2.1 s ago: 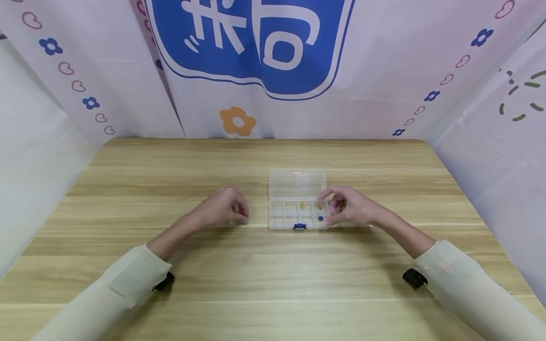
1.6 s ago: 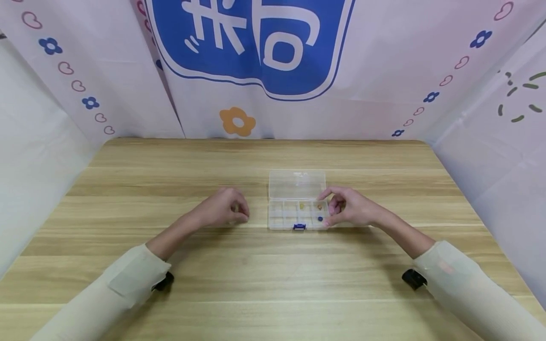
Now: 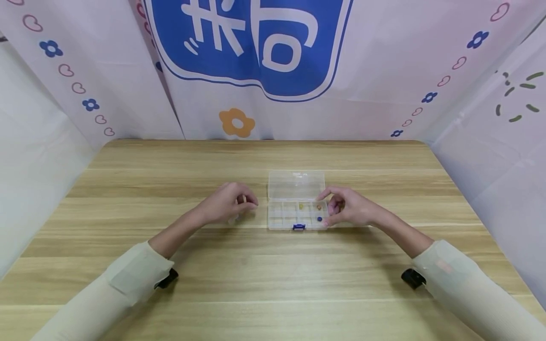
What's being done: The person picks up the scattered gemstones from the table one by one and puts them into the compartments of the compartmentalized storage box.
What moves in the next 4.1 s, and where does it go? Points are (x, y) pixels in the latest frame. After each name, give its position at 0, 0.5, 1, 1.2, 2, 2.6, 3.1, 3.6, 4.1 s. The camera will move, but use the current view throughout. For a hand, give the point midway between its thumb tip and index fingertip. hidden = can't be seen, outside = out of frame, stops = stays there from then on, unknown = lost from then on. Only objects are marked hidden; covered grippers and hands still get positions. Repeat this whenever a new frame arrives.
small clear gemstone: (258, 207) (258, 207) (266, 203) (270, 202) (282, 206) (293, 207) (301, 210) (305, 213) (305, 215)
left hand: (249, 207) (248, 208) (258, 205) (261, 205) (273, 208) (284, 208) (292, 211) (296, 214) (297, 214)

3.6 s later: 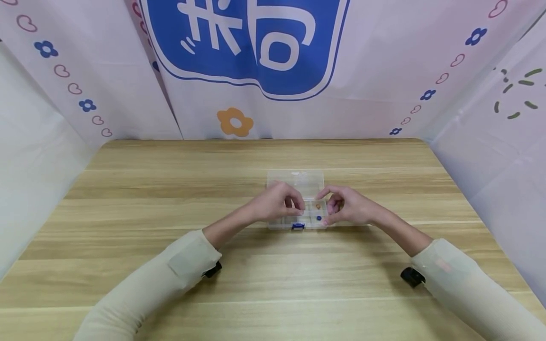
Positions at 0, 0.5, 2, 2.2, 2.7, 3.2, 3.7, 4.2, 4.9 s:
left hand: (295, 214) (296, 214) (285, 211) (276, 212) (257, 208) (242, 211) stops

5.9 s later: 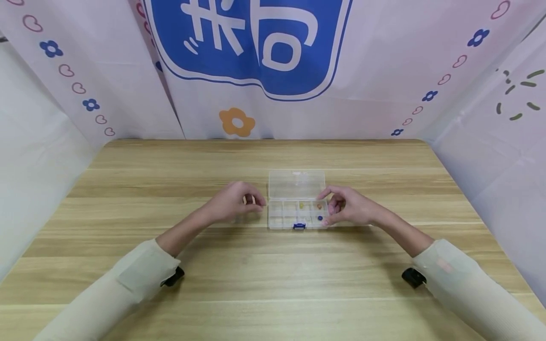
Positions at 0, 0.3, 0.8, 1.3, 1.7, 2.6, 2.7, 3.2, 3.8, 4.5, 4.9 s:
small pale pink gemstone: (264, 207) (272, 206) (283, 205) (287, 204) (289, 204) (291, 203) (292, 202) (293, 205) (293, 211) stops
left hand: (256, 209) (263, 207) (274, 206) (279, 205) (280, 205) (283, 204) (283, 204) (285, 205) (279, 202) (261, 205) (252, 208)

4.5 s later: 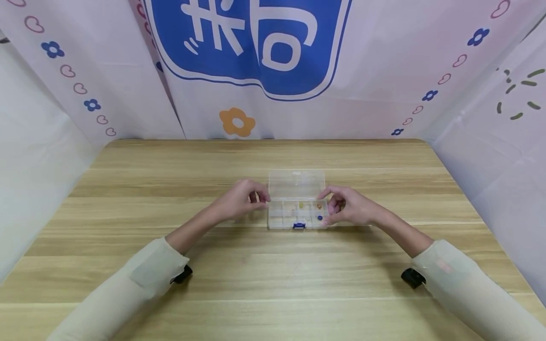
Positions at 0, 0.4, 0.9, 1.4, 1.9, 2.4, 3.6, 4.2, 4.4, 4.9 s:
small translucent gemstone: hidden hidden hidden (238, 218) (238, 218) (240, 217) (249, 207) (253, 206) (256, 206) (266, 205)
left hand: (261, 205) (252, 207) (241, 208) (233, 212) (232, 215) (232, 215) (239, 207) (244, 206) (248, 207) (256, 206)

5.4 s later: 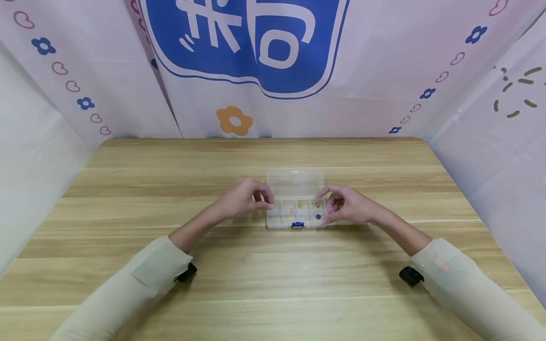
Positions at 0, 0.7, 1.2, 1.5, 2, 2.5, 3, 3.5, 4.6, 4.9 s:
small translucent gemstone: (274, 206) (283, 209) (288, 210) (289, 210) (292, 212) (289, 218) stops
left hand: (265, 207) (275, 211) (279, 211) (280, 211) (283, 213) (282, 212) (271, 211) (257, 213) (233, 220) (231, 221)

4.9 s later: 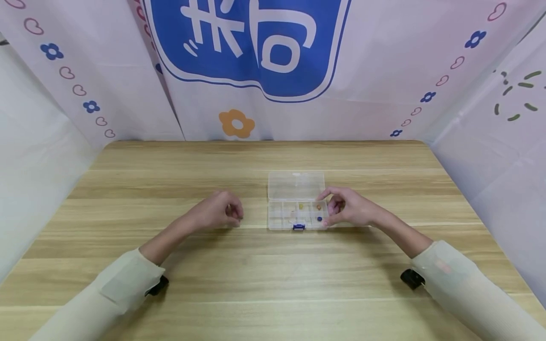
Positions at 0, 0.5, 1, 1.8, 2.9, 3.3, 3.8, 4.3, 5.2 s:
small whitish gemstone: hidden (242, 222) (243, 220) (253, 213) (264, 208) (265, 206) (273, 204) (278, 204) (277, 208)
left hand: (233, 222) (233, 222) (236, 220) (245, 214) (256, 208) (258, 207) (265, 205) (270, 204) (265, 202)

